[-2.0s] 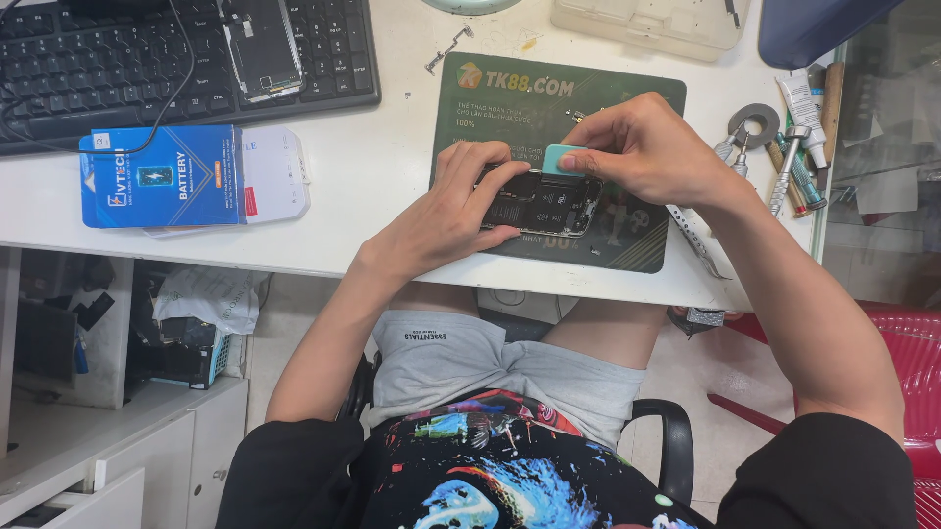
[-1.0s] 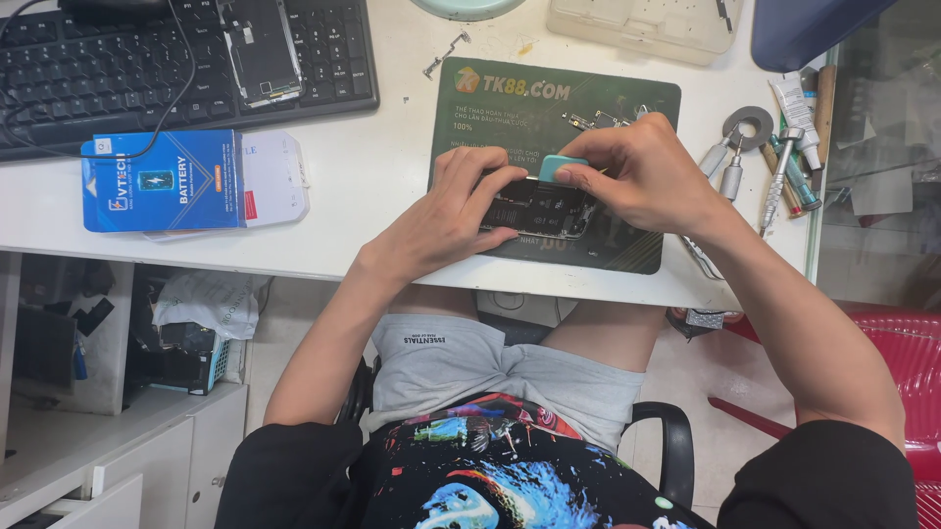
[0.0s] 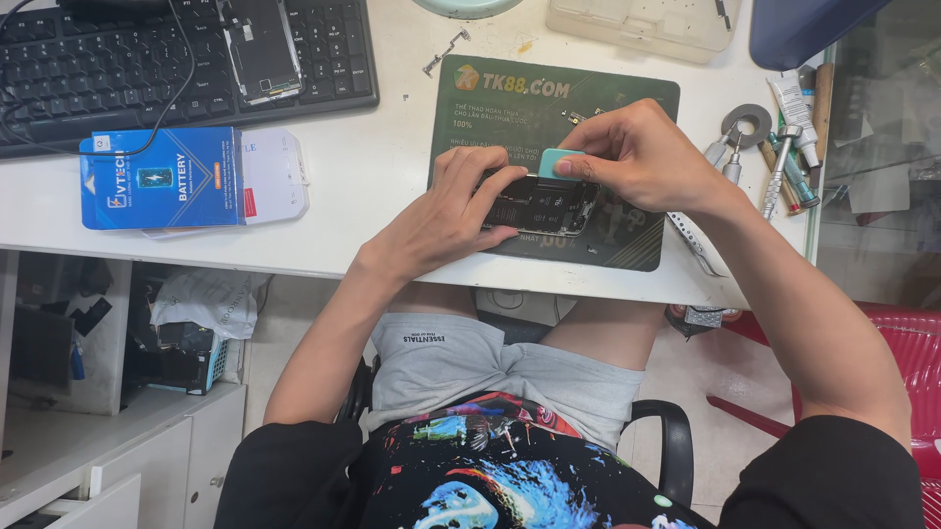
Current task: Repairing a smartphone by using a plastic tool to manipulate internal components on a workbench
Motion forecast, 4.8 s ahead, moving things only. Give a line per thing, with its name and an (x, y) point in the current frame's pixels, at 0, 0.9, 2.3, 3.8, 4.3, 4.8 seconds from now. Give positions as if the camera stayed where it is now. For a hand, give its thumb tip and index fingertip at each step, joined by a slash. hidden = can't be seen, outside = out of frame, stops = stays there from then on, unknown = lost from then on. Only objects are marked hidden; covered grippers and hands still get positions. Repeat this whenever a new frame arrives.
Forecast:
opened smartphone body: (532, 204) (516, 192) (548, 197) stops
teal plastic pry tool: (557, 165) (583, 220) (550, 171) (558, 152) (548, 152) (546, 164)
left hand: (513, 228)/(518, 169) (522, 229)/(479, 173) (524, 231)/(535, 131) (533, 232)/(527, 134) (535, 232)/(520, 129) (538, 230)/(521, 123)
right hand: (558, 168)/(558, 173) (580, 218)/(575, 216) (568, 163)/(561, 167) (552, 158)/(555, 154) (545, 160)/(551, 140) (564, 163)/(556, 165)

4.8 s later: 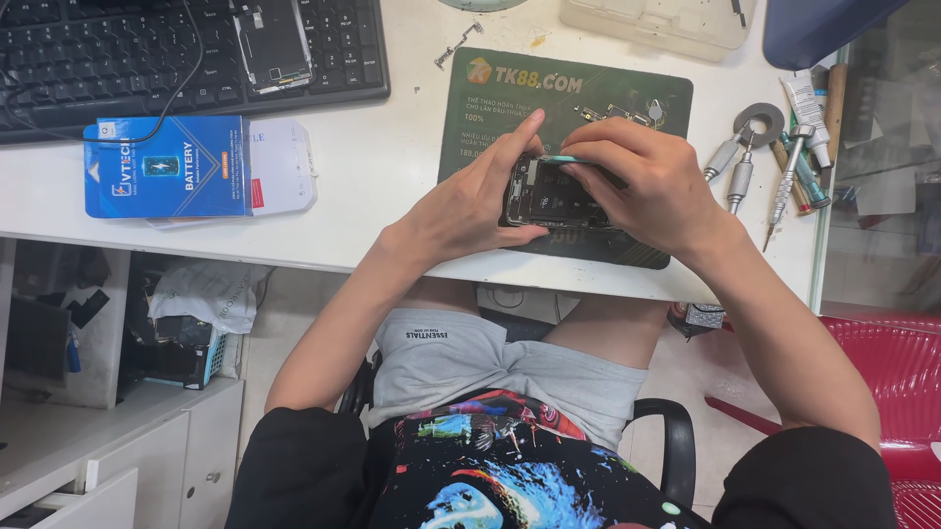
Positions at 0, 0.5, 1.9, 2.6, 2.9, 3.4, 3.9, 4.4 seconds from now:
teal plastic pry tool: (559, 159) (565, 155) (564, 137) stops
left hand: (548, 226)/(536, 116) (546, 226)/(539, 119) (544, 222)/(546, 115) (538, 202)/(544, 144) (538, 198)/(543, 151) (541, 216)/(542, 150) (538, 198)/(534, 158) (538, 197)/(532, 164)
right hand: (577, 158)/(568, 160) (569, 156)/(565, 156) (578, 142)/(567, 143) (564, 135)/(570, 144) (566, 134)/(577, 150) (571, 139)/(562, 143) (555, 132)/(594, 157) (555, 130)/(607, 156)

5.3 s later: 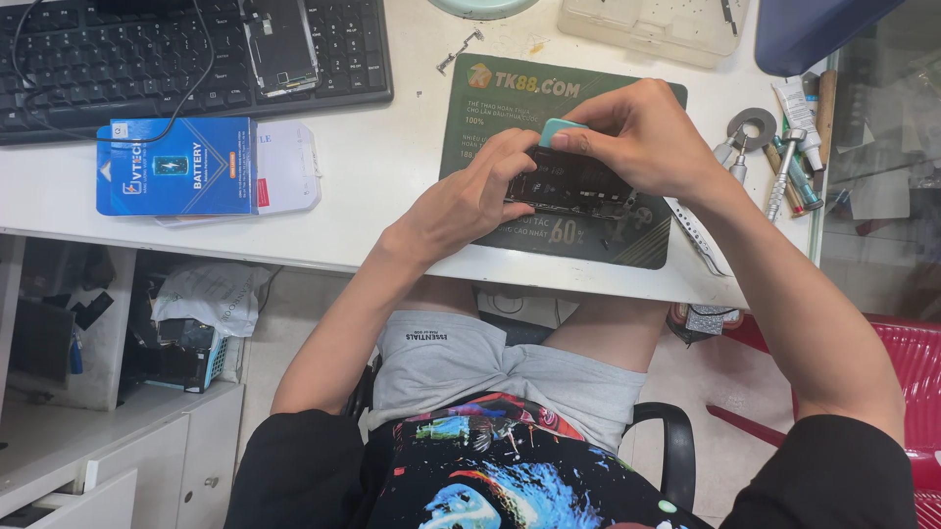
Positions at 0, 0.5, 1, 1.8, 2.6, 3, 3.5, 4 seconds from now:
teal plastic pry tool: (559, 134) (560, 130) (559, 131) (577, 120) (549, 130) stops
left hand: (536, 201)/(523, 166) (535, 197)/(521, 170) (533, 197)/(521, 175) (536, 195)/(529, 141) (536, 196)/(529, 137) (535, 197)/(523, 138) (532, 192)/(522, 163) (529, 185)/(512, 179)
right hand: (548, 138)/(564, 154) (549, 133)/(556, 147) (550, 134)/(552, 144) (567, 124)/(573, 123) (546, 138)/(558, 136) (542, 129)/(550, 134) (543, 130)/(550, 137) (539, 129)/(551, 142)

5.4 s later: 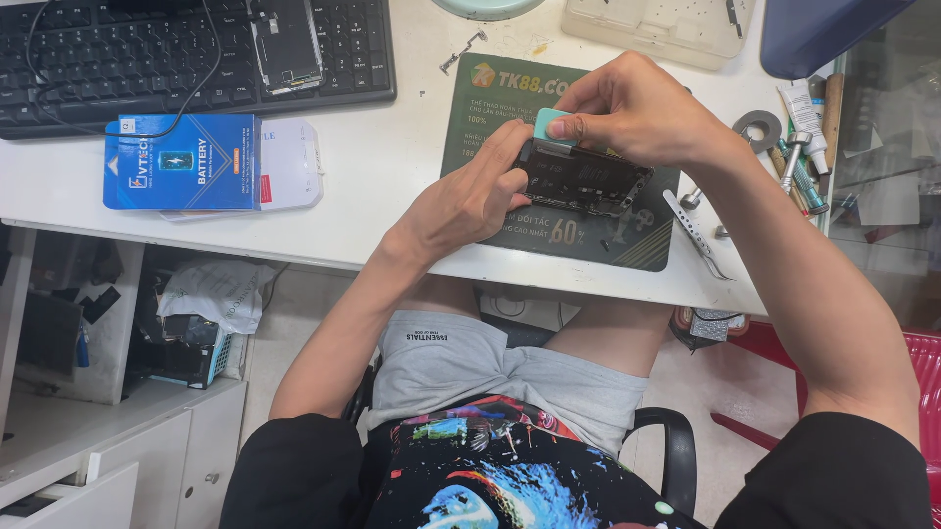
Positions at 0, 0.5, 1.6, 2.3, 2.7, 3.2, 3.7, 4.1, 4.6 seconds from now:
opened smartphone body: (579, 178) (573, 174) (570, 172) (571, 178) (573, 179) (567, 173) (563, 173) (559, 172) (543, 168)
teal plastic pry tool: (553, 126) (552, 123) (677, 97) (752, 205) (752, 205) (752, 205) (752, 205) (752, 205) (746, 216)
curved metal tweezers: (694, 234) (694, 234) (694, 234) (692, 227) (735, 225) (737, 152) (638, 142) (648, 152) (670, 203)
left hand: (524, 173)/(508, 186) (528, 175)/(510, 179) (524, 183)/(506, 178) (525, 193)/(526, 163) (525, 185)/(527, 172) (530, 200)/(526, 145) (525, 201)/(530, 134) (521, 203)/(531, 133) (508, 199)/(512, 124)
right hand: (543, 131)/(552, 139) (545, 129)/(559, 132) (665, 104)/(686, 103) (696, 243)/(715, 230) (736, 240)/(744, 184) (722, 147)/(718, 145) (616, 143)/(615, 137) (627, 149)/(628, 143) (660, 219)/(679, 202)

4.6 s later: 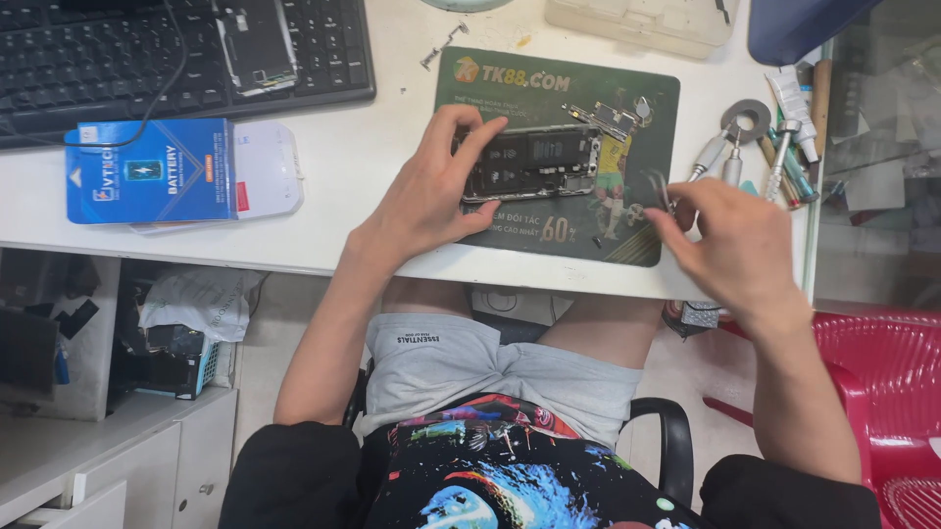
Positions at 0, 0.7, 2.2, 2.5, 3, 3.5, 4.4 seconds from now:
teal plastic pry tool: (738, 207) (730, 215) (548, 136) (546, 135) (545, 137) (553, 133) (548, 150)
curved metal tweezers: (662, 195) (680, 234) stops
right hand: (650, 212)/(669, 194) (741, 199)/(743, 173) (568, 130)/(568, 132) (564, 130)/(565, 130) (561, 127)/(564, 132) (559, 136)/(562, 126) (573, 142)/(560, 149)

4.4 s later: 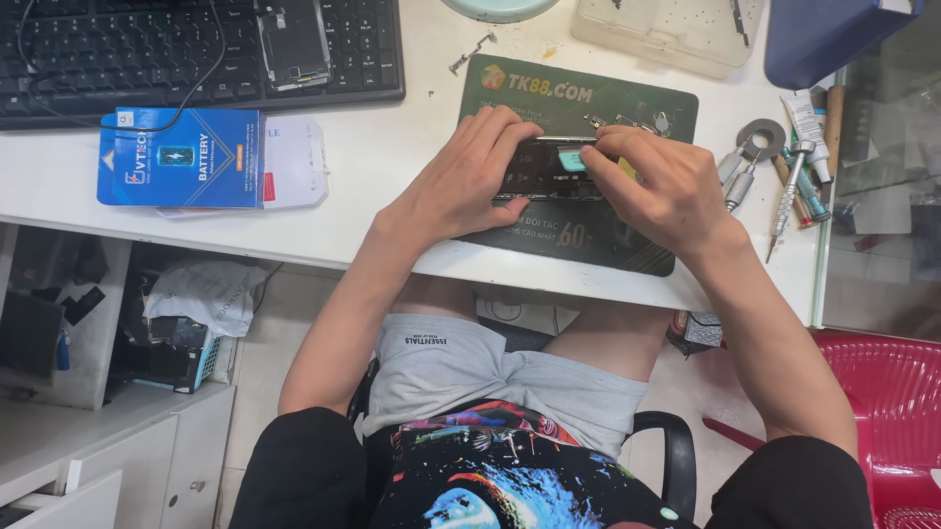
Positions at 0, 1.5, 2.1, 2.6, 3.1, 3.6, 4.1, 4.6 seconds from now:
teal plastic pry tool: (572, 159) (569, 157) (567, 157) (566, 154) (579, 132) (581, 122) stops
right hand: (596, 153)/(583, 158) (591, 153)/(582, 157) (589, 153)/(582, 158) (588, 146)/(577, 154) (575, 140)/(583, 135) (575, 133)/(581, 120) (576, 131)/(578, 127) (578, 133)/(593, 122)

